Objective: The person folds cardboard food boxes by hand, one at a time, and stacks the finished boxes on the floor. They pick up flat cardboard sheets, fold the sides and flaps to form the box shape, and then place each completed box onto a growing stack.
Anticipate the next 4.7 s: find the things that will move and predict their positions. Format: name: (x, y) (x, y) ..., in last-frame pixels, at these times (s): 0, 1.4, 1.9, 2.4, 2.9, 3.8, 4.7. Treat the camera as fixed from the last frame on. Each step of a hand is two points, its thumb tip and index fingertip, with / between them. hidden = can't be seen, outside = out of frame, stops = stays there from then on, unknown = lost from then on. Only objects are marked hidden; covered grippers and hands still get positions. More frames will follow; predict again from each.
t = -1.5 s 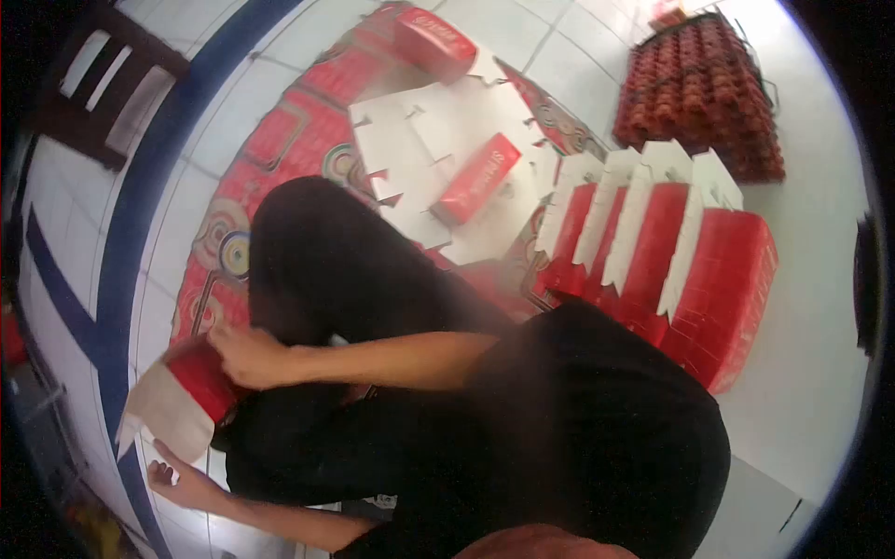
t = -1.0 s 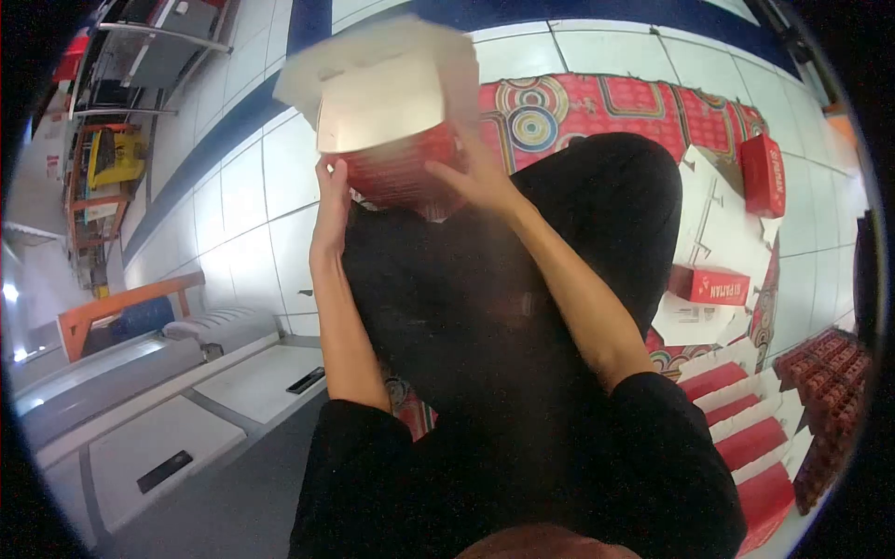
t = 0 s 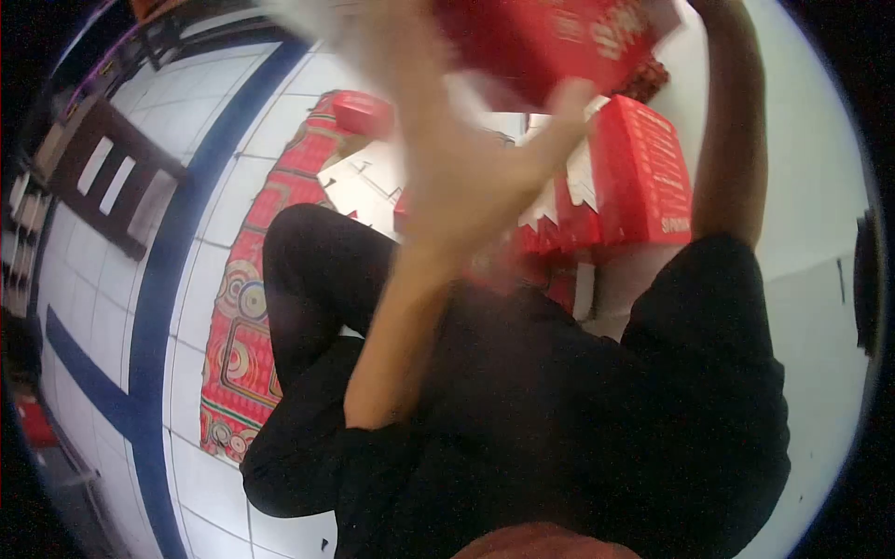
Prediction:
stack of nested red and white food boxes: hidden (682, 158) (614, 110) stops
red food box with white lid: (420, 195) (420, 195) (420, 195) (337, 155) (200, 256) (204, 374) (256, 383)
red food box with white lid: (364, 115) (364, 115) (364, 115) (356, 112) (349, 110) (191, 299) (264, 333)

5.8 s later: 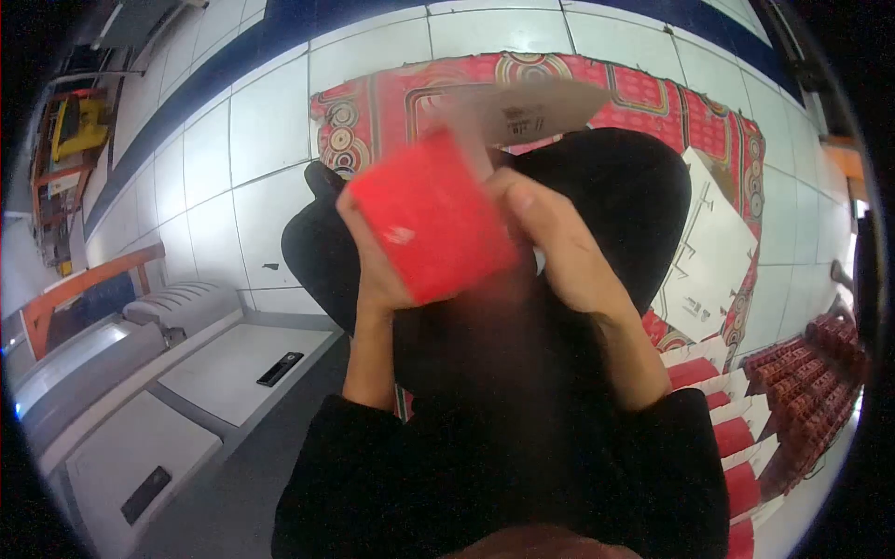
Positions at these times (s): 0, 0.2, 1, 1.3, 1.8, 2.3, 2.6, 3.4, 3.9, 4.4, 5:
red food box with white lid: (427, 217) (404, 244) (372, 219) (375, 216) (381, 210) (380, 208) (383, 207) (389, 219) (381, 171) outside hidden
red food box with white lid: (475, 175) (432, 202) (456, 185) (477, 185) (485, 186) (474, 184) (479, 183) (455, 196) (363, 216) outside hidden
pile of flat white cardboard sheets: (706, 252) (706, 252) (691, 252) (684, 244) (673, 228) (672, 219) (671, 213) (695, 215) (669, 135) stops
left hand: (467, 269)/(392, 182) (350, 256)/(378, 195) (356, 187)/(360, 149) (380, 172)/(385, 137) (385, 176)/(386, 139) (370, 184)/(381, 148) (372, 181)/(389, 143) (353, 198)/(383, 158) (264, 203)/(312, 140) unknown
right hand: (504, 194)/(473, 196) (502, 205)/(480, 196) (728, 271)/(734, 284) (723, 262)/(724, 276) (704, 249)/(713, 257) (704, 241)/(713, 244) (702, 234)/(707, 237) (742, 236)/(737, 236) (739, 205)/(736, 196) (647, 203)/(639, 190) (708, 117)/(695, 98)

